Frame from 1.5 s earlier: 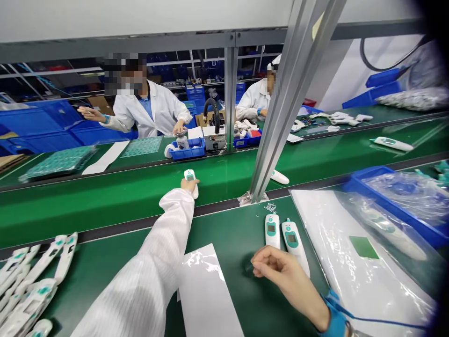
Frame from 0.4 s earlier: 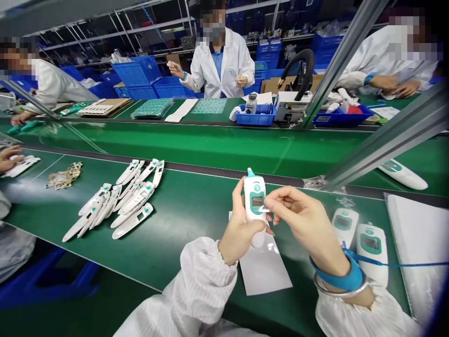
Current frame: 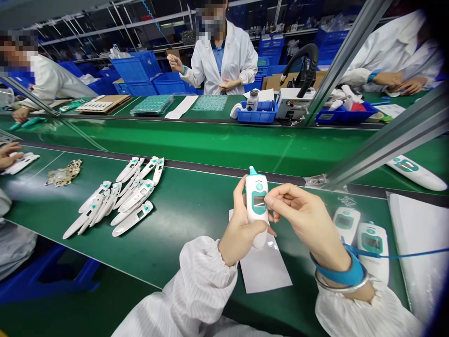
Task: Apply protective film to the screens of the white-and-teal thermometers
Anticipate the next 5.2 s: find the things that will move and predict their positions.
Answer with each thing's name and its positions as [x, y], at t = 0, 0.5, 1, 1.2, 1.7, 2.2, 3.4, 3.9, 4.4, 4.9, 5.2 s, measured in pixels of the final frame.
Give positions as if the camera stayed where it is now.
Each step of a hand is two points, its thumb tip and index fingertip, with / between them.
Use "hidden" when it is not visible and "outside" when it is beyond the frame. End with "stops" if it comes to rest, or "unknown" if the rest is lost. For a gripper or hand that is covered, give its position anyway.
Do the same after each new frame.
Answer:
white-and-teal thermometer: [257, 207] [258, 207] [258, 207] [257, 207] [261, 209] [260, 209] outside stops
short glossy white film sheet: [264, 262] [264, 262] [264, 262] [264, 262] [264, 262] [264, 262] [257, 248] stops
left hand: [272, 225]/[248, 177] [273, 224]/[248, 177] [268, 213]/[247, 176] [265, 205]/[246, 176] [272, 214]/[252, 178] [272, 222]/[249, 176] [250, 240]/[252, 227] [245, 237]/[253, 225] [244, 235]/[259, 224] [243, 234]/[260, 225] [242, 239]/[264, 230]
right hand: [264, 198]/[268, 203] [264, 196]/[267, 201] [264, 197]/[267, 202] [263, 197]/[268, 197] [258, 200]/[259, 181] [257, 202]/[250, 187] [262, 217]/[259, 219] [257, 232]/[253, 234] [267, 230]/[264, 228] [266, 226]/[265, 231] [266, 231]/[266, 235]

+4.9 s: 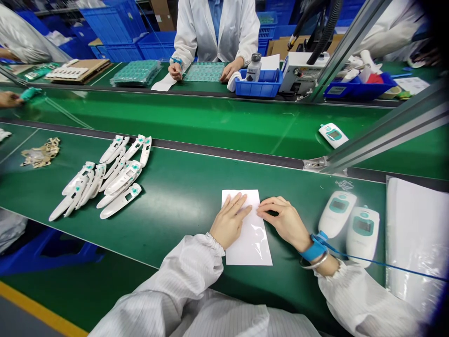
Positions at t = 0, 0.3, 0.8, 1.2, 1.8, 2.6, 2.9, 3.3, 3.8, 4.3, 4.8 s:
white-and-teal thermometer: [337, 213] [337, 213] [337, 213] [337, 213] [335, 207] [294, 210] [296, 211] [299, 211] [302, 212] [313, 219] [328, 224]
small clear screen film: hidden hidden [255, 214] [313, 237] [387, 242] [298, 203] [298, 203] [300, 202] [301, 205] [302, 204] [310, 208]
left hand: [235, 217]/[252, 209] [233, 222]/[256, 213] [235, 222]/[255, 214] [267, 206]/[281, 199] [349, 212]/[340, 200] [306, 233]/[286, 167] [310, 232]/[286, 165] [311, 232]/[288, 165] [307, 206]/[283, 163] [315, 216]/[284, 164] [322, 242]/[295, 166]
right hand: [258, 210]/[257, 214] [258, 215]/[258, 218] [257, 215]/[258, 214] [328, 241]/[325, 243] [403, 240]/[395, 240] [306, 204]/[311, 206] [306, 203]/[311, 207] [308, 204]/[313, 209] [313, 205]/[315, 211] [330, 194]/[327, 205] [309, 199]/[294, 181]

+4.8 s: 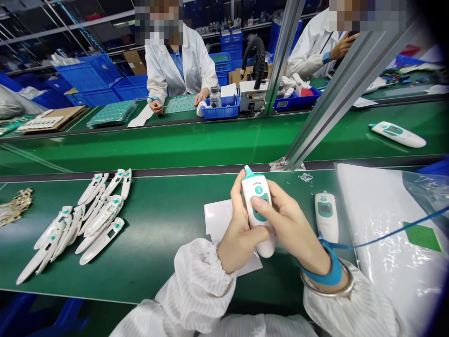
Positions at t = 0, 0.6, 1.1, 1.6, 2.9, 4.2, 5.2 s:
white-and-teal thermometer: [259, 212] [248, 207] [227, 181] [205, 175] [286, 129] stops
white-and-teal thermometer: [326, 216] [326, 216] [326, 216] [326, 216] [317, 206] [252, 220] [251, 217]
small clear screen film: [259, 203] [248, 198] hidden hidden hidden hidden hidden
left hand: [271, 229]/[245, 172] [256, 221]/[236, 166] [243, 194]/[220, 146] [216, 183]/[205, 149] [259, 213]/[261, 202] [226, 177]/[235, 152] [268, 212]/[240, 152]
right hand: [253, 197]/[246, 185] [260, 188]/[245, 175] [216, 164]/[219, 162] [206, 170]/[205, 166] [311, 214]/[313, 211] [247, 228]/[243, 192] [246, 227]/[243, 197]

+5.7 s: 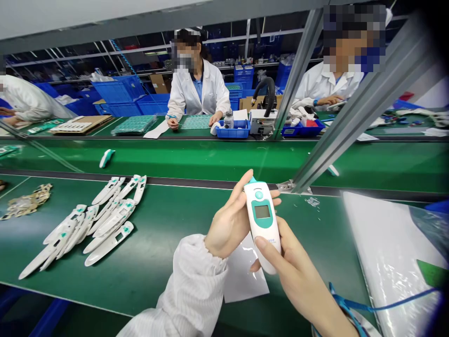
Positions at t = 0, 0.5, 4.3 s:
white-and-teal thermometer: [263, 225] [260, 161] outside
left hand: [247, 191]/[251, 173] [214, 241]/[210, 225] unknown
right hand: [258, 232]/[252, 223] [255, 159]/[258, 164] outside

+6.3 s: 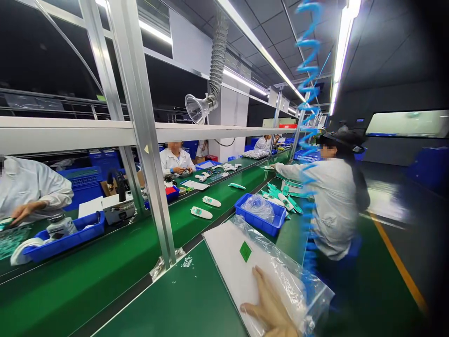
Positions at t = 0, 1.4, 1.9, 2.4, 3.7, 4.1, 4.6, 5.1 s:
clear plastic bag of white sheets: hidden [277, 280] [235, 248] stops

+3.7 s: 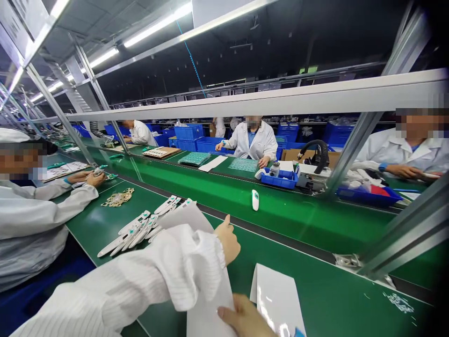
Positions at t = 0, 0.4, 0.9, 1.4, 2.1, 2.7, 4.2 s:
white-and-teal thermometer: [255, 199] [255, 199] [264, 194] hidden hidden [271, 285] [269, 251]
long glossy white film sheet: hidden [208, 266] [207, 258] [195, 281] stops

